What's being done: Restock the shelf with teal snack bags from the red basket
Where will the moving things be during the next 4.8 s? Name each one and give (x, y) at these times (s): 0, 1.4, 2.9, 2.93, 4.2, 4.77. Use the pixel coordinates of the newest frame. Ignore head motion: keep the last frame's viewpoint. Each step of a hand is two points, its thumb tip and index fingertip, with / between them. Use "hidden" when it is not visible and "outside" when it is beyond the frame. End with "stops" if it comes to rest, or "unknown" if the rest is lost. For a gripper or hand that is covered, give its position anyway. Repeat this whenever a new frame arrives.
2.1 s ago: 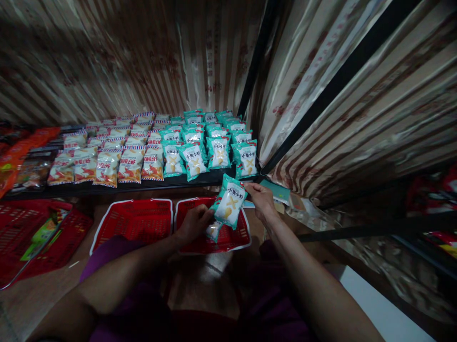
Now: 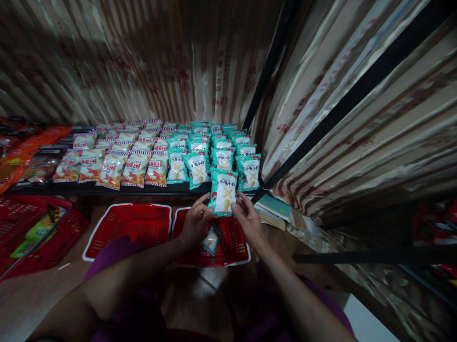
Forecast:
teal snack bag: (224, 193) (223, 195) (228, 172) stops
left hand: (212, 209)/(212, 220) (216, 206)/(212, 198) (222, 182)/(220, 167) (222, 182)/(220, 167) (223, 186)/(227, 173) (227, 191)/(232, 177)
right hand: (233, 204)/(235, 194) (226, 207)/(228, 198) (231, 184)/(237, 177) (231, 185)/(238, 176) (227, 185)/(233, 171) (229, 187)/(232, 173)

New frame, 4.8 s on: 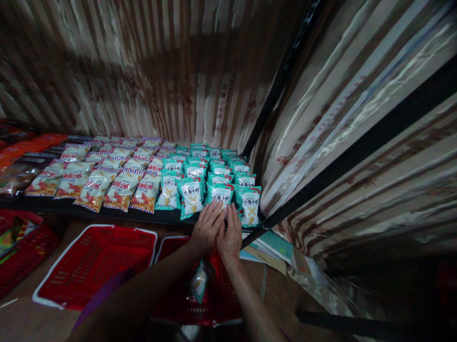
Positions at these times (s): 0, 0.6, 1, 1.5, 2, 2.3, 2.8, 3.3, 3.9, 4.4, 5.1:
left hand: (221, 225)/(227, 210) (219, 223)/(227, 209) (221, 218)/(227, 204) (224, 219)/(228, 204) (224, 218)/(227, 201) (222, 218)/(226, 202) (220, 213)/(224, 197) (220, 211)/(224, 195) (220, 213)/(225, 199) (221, 219)/(225, 204) (221, 216)/(226, 199)
right hand: (224, 221)/(228, 205) (238, 211)/(239, 195) (231, 211)/(231, 196) (231, 209)/(233, 194) (229, 206)/(232, 194) (227, 204)/(232, 192) (226, 195)/(232, 186) (226, 194)/(231, 185) (224, 205)/(231, 193) (222, 217)/(228, 202) (220, 216)/(228, 201)

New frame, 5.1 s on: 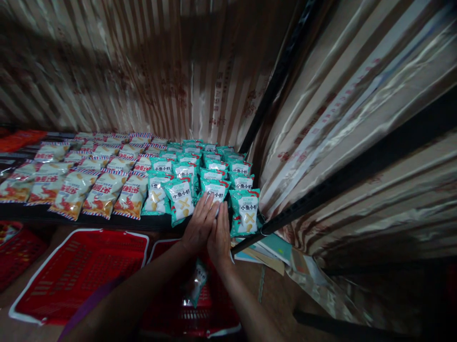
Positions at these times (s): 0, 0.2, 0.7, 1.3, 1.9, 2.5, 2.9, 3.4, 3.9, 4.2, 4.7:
left hand: (215, 222)/(220, 204) (214, 221)/(220, 203) (213, 219)/(219, 203) (212, 227)/(216, 211) (208, 226)/(210, 209) (208, 231)/(210, 212) (208, 233)/(210, 215) (200, 241)/(203, 222) (182, 241)/(178, 219) (177, 229)/(176, 209) (177, 223)/(177, 204)

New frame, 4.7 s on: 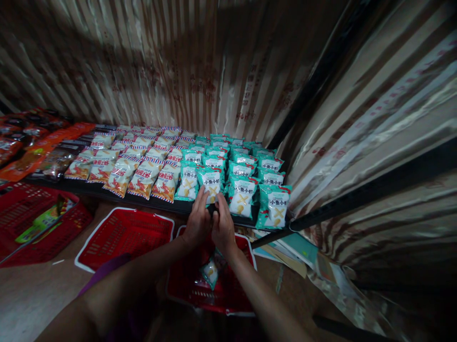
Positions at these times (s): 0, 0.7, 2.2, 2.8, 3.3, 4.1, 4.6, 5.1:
teal snack bag: (243, 197) (243, 197) (243, 194) (243, 190) (242, 188) stops
left hand: (210, 209)/(209, 192) (207, 206)/(210, 191) (218, 203)/(222, 188) (216, 202)/(220, 186) (216, 200)/(219, 183) stops
right hand: (216, 212)/(218, 196) (217, 214)/(217, 198) (235, 205)/(245, 189) (235, 201)/(241, 186) (234, 199)/(241, 184) stops

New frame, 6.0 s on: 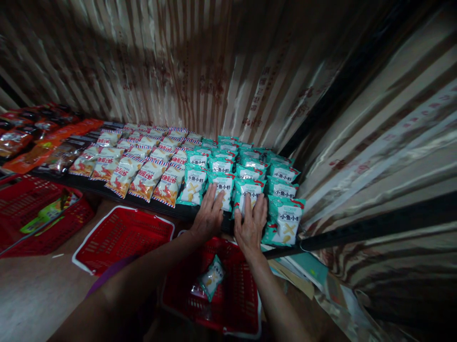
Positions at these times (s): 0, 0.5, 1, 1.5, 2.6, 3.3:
left hand: (219, 210)/(224, 192) (221, 210)/(225, 191) (218, 210)/(226, 191) (219, 212)/(226, 193) (200, 197)/(201, 181) (220, 212)/(222, 197)

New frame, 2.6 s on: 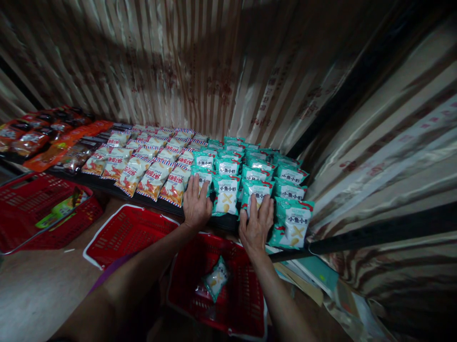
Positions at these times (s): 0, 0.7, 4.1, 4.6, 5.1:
teal snack bag: (216, 279) (216, 279) hidden (224, 284) (234, 289)
left hand: (207, 197)/(207, 181) (227, 212)/(228, 197) unknown

